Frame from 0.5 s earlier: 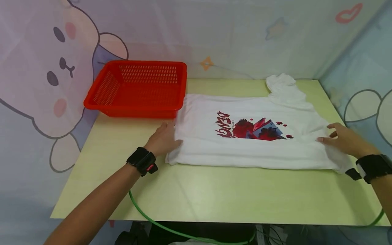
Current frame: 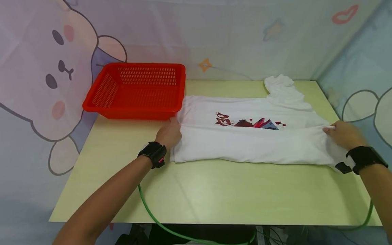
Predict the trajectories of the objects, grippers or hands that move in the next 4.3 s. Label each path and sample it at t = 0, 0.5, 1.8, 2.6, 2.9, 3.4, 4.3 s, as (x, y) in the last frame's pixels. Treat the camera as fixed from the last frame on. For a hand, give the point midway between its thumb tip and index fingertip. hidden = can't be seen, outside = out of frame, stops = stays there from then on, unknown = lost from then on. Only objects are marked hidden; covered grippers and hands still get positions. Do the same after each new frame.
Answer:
left hand: (178, 127) (196, 137) (209, 101) (200, 102) stops

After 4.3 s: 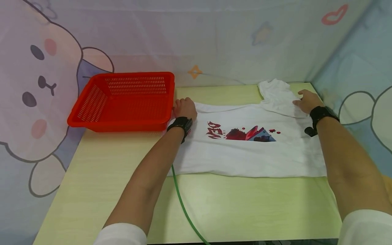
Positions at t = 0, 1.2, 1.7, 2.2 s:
right hand: (288, 98) (287, 97) (292, 90) (304, 90)

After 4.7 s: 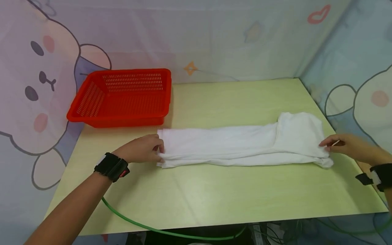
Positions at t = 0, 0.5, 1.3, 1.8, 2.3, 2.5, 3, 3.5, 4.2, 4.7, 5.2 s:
left hand: (164, 156) (177, 131) (230, 132) (237, 151) (251, 151) (256, 149) (258, 146) (262, 141) (265, 131) stops
right hand: (313, 145) (303, 126) (282, 115) (283, 115) (284, 117) (284, 116) (291, 123) (300, 129) (271, 153) (276, 140) unknown

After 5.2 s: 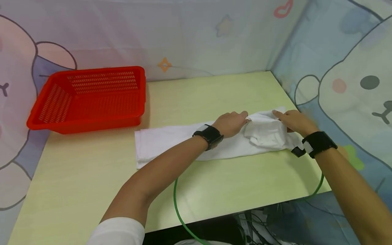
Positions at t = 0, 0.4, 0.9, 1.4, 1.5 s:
left hand: (242, 122) (241, 127) (236, 136) stops

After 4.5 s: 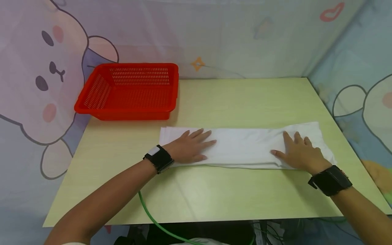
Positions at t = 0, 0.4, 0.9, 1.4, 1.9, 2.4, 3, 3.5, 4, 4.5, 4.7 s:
white printed T-shirt: (246, 148) (247, 148) (245, 147) (241, 142) (241, 143) (237, 141) (235, 136) (230, 136) (229, 136) (225, 138) (223, 138)
left hand: (208, 148) (208, 151) (209, 151) (210, 152) (211, 155) (214, 157) unknown
right hand: (273, 141) (269, 142) (266, 136) (261, 126) (264, 135) (257, 128) (242, 118) (229, 113) (224, 111) (214, 108) (210, 107)

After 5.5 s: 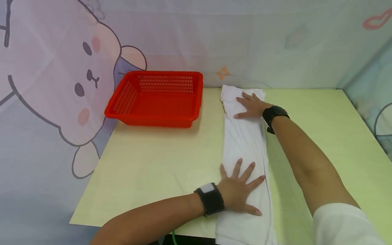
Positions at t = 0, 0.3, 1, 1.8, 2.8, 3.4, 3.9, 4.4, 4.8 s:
white printed T-shirt: (244, 150) (246, 150) (246, 150) (246, 152) (247, 142) (247, 134) (245, 128) (244, 125) (243, 125)
left hand: (258, 190) (254, 189) (234, 197) (228, 227) (230, 177) (234, 134) (231, 120) (226, 117) (225, 120)
right hand: (233, 108) (243, 116) (253, 201) (251, 227) (263, 177) (260, 134) (255, 121) stops

